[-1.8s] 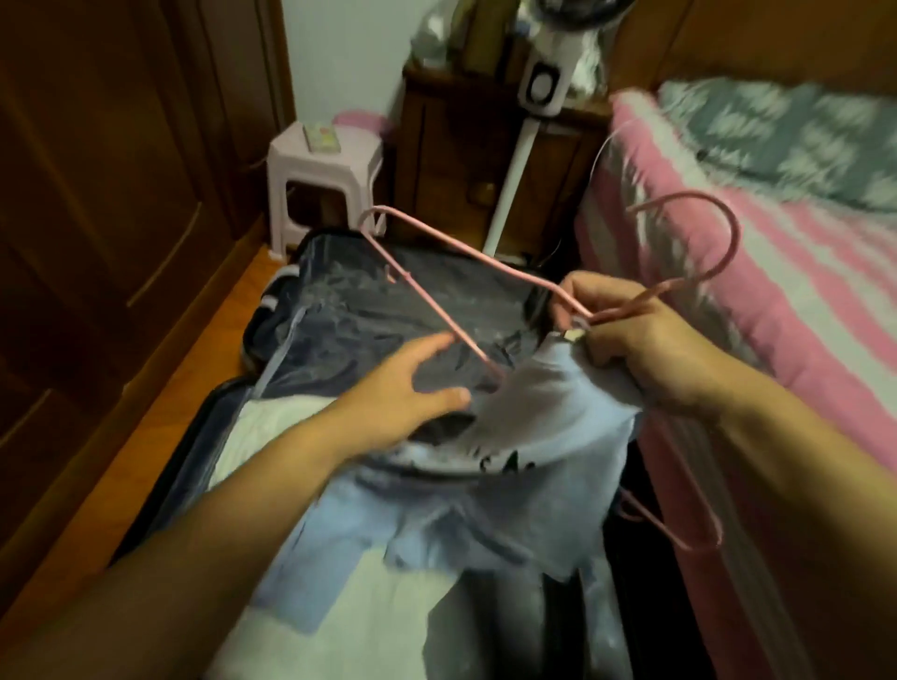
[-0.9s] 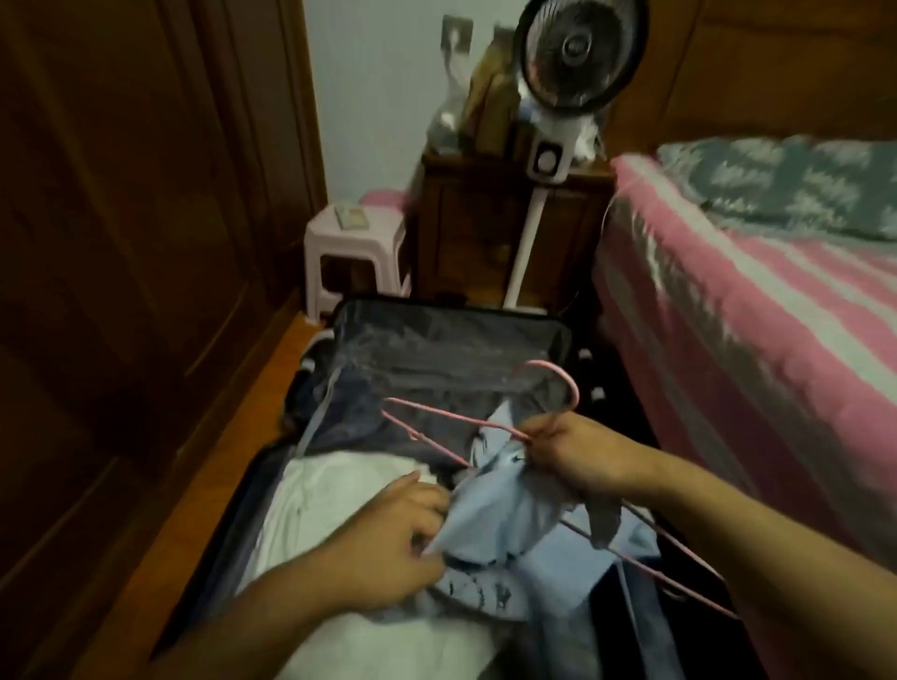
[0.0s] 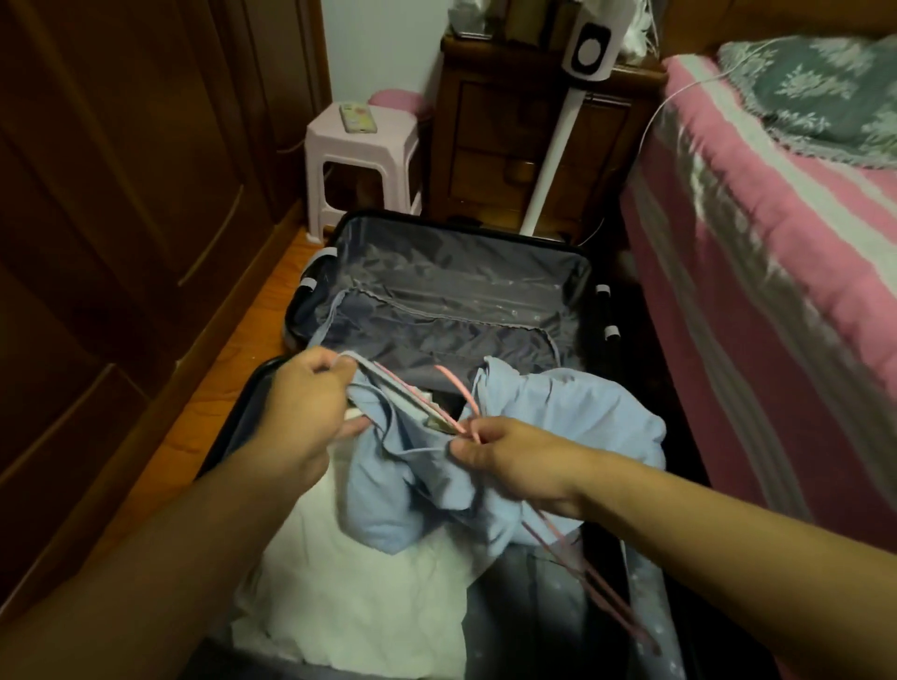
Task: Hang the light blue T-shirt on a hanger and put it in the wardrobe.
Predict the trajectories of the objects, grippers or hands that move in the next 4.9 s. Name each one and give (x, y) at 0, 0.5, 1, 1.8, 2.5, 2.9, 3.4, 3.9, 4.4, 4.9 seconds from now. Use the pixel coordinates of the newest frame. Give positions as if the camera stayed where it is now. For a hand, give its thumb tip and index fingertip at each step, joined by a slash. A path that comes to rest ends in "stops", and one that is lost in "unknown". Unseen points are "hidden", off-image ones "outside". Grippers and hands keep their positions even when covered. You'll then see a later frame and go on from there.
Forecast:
light blue T-shirt: (484, 456) (326, 430) (364, 473) (391, 449) (382, 429) (375, 452) (359, 430) (396, 425) (395, 442) (401, 428)
pink hanger: (469, 428) (466, 384) (455, 385) (511, 333) (473, 358) (441, 359) (373, 317) (368, 341) (364, 378) (396, 348)
left hand: (351, 358)/(361, 371) (171, 310)/(191, 320) (355, 315)/(350, 313) (317, 417)/(337, 348) (363, 332)/(375, 318) (402, 373)/(411, 352) (332, 325)/(339, 354) (330, 355)/(342, 360) (335, 384)/(348, 376) (358, 353)/(367, 358)
right hand: (452, 450)/(451, 466) (459, 393)/(447, 411) (404, 423)/(406, 404) (526, 304)/(522, 327) (454, 345)/(461, 367) (418, 358)/(426, 361) (408, 463)/(408, 417) (589, 397)/(545, 383) (592, 375)/(551, 371) (507, 357)/(528, 369)

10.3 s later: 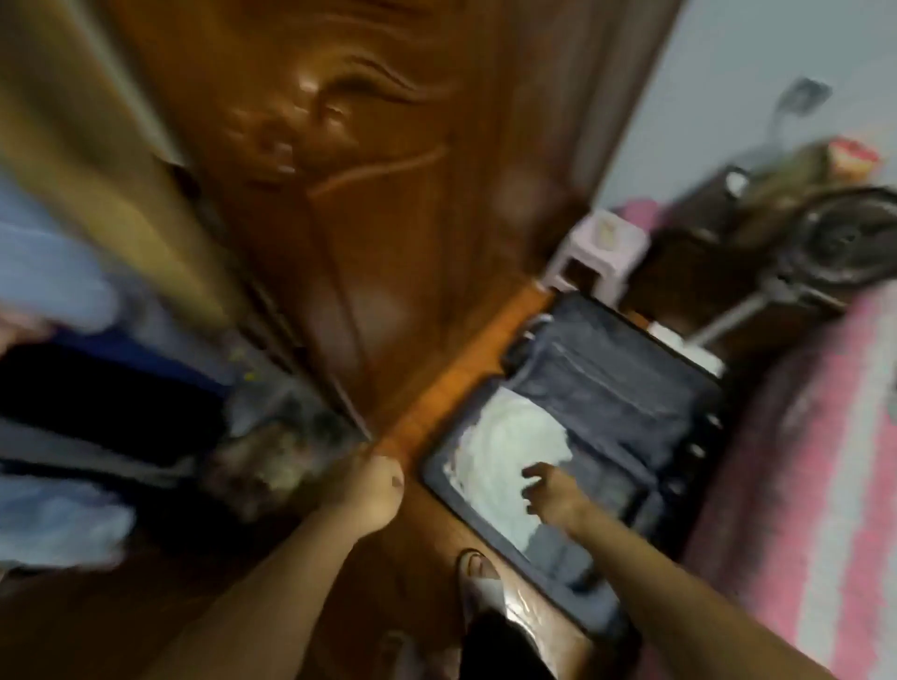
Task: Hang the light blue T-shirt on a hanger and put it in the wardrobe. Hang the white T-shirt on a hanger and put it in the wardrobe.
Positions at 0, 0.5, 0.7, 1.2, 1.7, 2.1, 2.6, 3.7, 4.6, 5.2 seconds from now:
white T-shirt: (505, 456) (505, 456) (505, 456) (505, 456) (511, 453) (512, 449) (569, 416) (695, 362) (676, 372) (717, 383)
right hand: (529, 498)/(523, 480) (631, 607)/(626, 595) (590, 565)/(584, 560) (527, 557)/(525, 554) (520, 530)/(516, 525) (506, 530)/(520, 507) (622, 400)/(614, 426) (852, 316)/outside outside outside

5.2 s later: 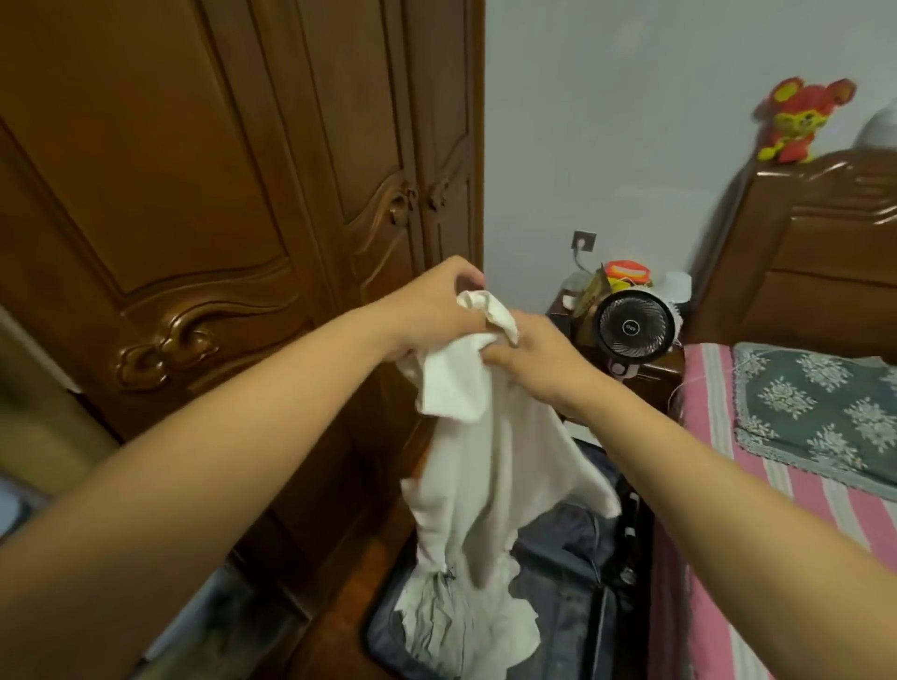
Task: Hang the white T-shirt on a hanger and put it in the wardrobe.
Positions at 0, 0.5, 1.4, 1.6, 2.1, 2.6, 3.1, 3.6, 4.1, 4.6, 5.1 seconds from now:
white T-shirt: (484, 449) (530, 462) (545, 570) (546, 561) (415, 544) outside outside outside outside (343, 574) (515, 558)
turquoise hanger: hidden hidden hidden hidden hidden hidden hidden outside outside (315, 385) (467, 383)
left hand: (502, 315)/(493, 280) (536, 480)/(536, 479) (544, 411)/(543, 389) (512, 443)/(511, 463) (280, 485)/(294, 491) outside outside outside outside (305, 428)/(309, 425) (434, 412)/(442, 414)
right hand: (472, 350)/(462, 323) (550, 281)/(540, 274) (569, 443)/(561, 409) (562, 424)/(557, 427) (378, 393)/(398, 424) outside/(10, 472) outside outside (44, 351)/(33, 363) (441, 485)/(411, 468) (543, 517)/(504, 478)

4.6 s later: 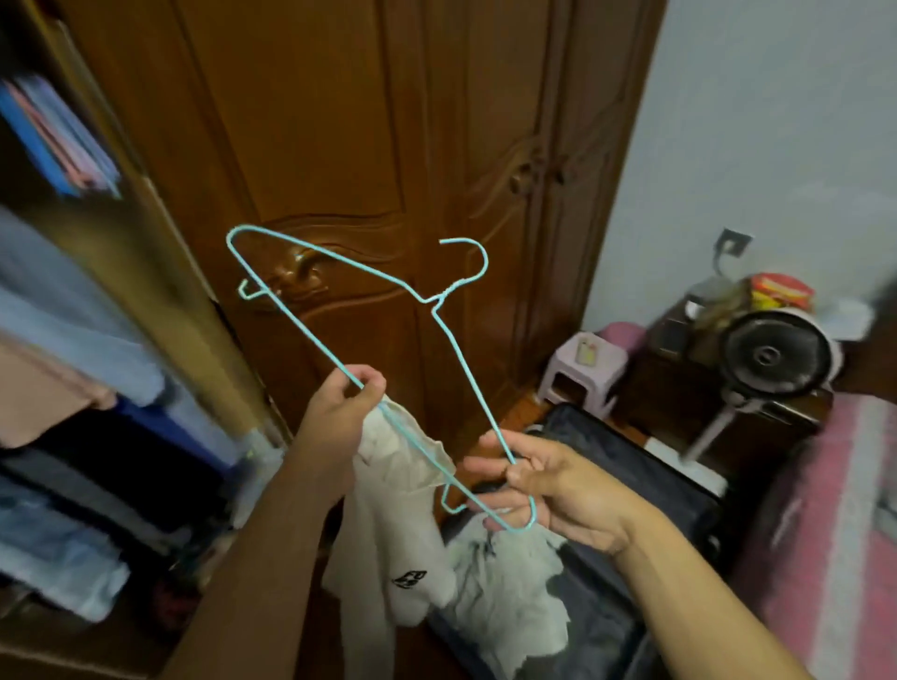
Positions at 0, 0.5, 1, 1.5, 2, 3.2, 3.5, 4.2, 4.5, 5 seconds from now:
white T-shirt: (390, 526) (575, 579) (469, 591) (392, 573) (419, 534) (520, 498) (481, 546) (428, 512) (443, 501) (471, 489)
turquoise hanger: (399, 344) (552, 379) (547, 382) (626, 413) (583, 434) (729, 339) (629, 341) (433, 243) (365, 285) (426, 290)
left hand: (383, 383)/(386, 381) (509, 400)/(517, 405) (498, 412)/(502, 417) (344, 406)/(375, 382) (405, 346)/(417, 347) (416, 231)/(398, 251) (613, 321)/(588, 337) (386, 219)/(367, 249) (322, 280)/(292, 300) (385, 296)/(358, 306)
right hand: (499, 475)/(473, 448) (603, 544)/(568, 490) (586, 474)/(549, 439) (615, 397)/(606, 375) (574, 402)/(571, 422) (751, 296)/(726, 278) (614, 287)/(596, 267) (536, 449)/(553, 442) (626, 408)/(566, 383) (552, 349)/(526, 316)

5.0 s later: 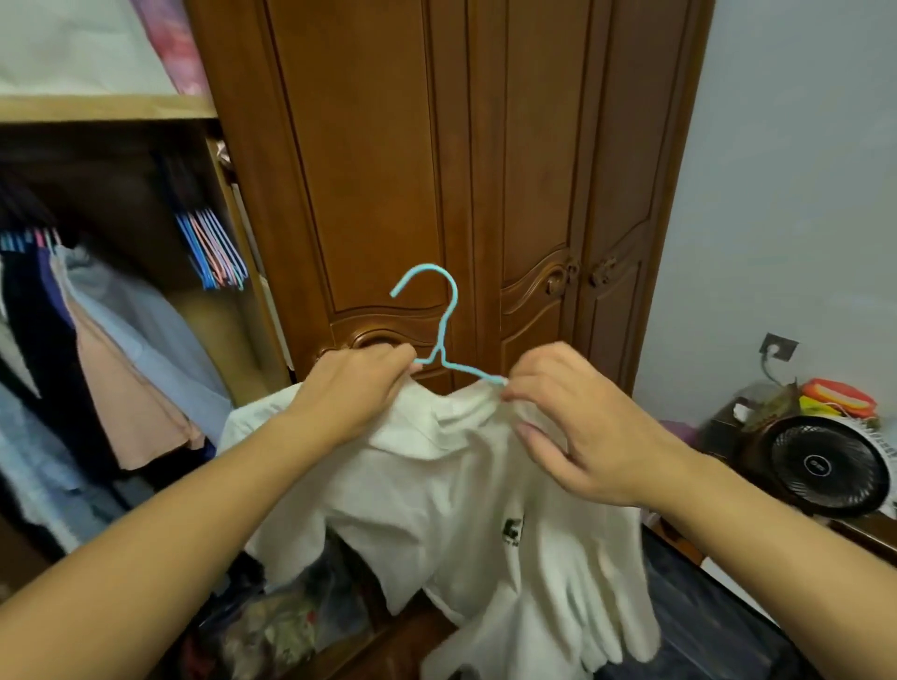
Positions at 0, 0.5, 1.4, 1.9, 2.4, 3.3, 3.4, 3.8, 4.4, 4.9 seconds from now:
white T-shirt: (462, 519) (465, 491) (452, 495) (434, 496) (390, 544) (249, 352) (216, 344) (176, 328) (174, 356) (138, 384)
turquoise hanger: (442, 365) (502, 298) (444, 284) (412, 302) (351, 354) (162, 225) (132, 216) (102, 182) (87, 214) (47, 225)
left hand: (415, 367)/(396, 374) (435, 299)/(435, 302) (358, 296)/(361, 295) (344, 330)/(348, 319) (299, 355)/(300, 357) outside outside outside outside outside
right hand: (525, 411)/(508, 386) (515, 303)/(540, 310) (551, 312)/(557, 317) (522, 312)/(520, 314) (484, 428)/(444, 369) (280, 287)/(227, 255) (233, 275)/(184, 241) (165, 220)/(138, 195) (105, 275)/(118, 262) (90, 309)/(80, 272)

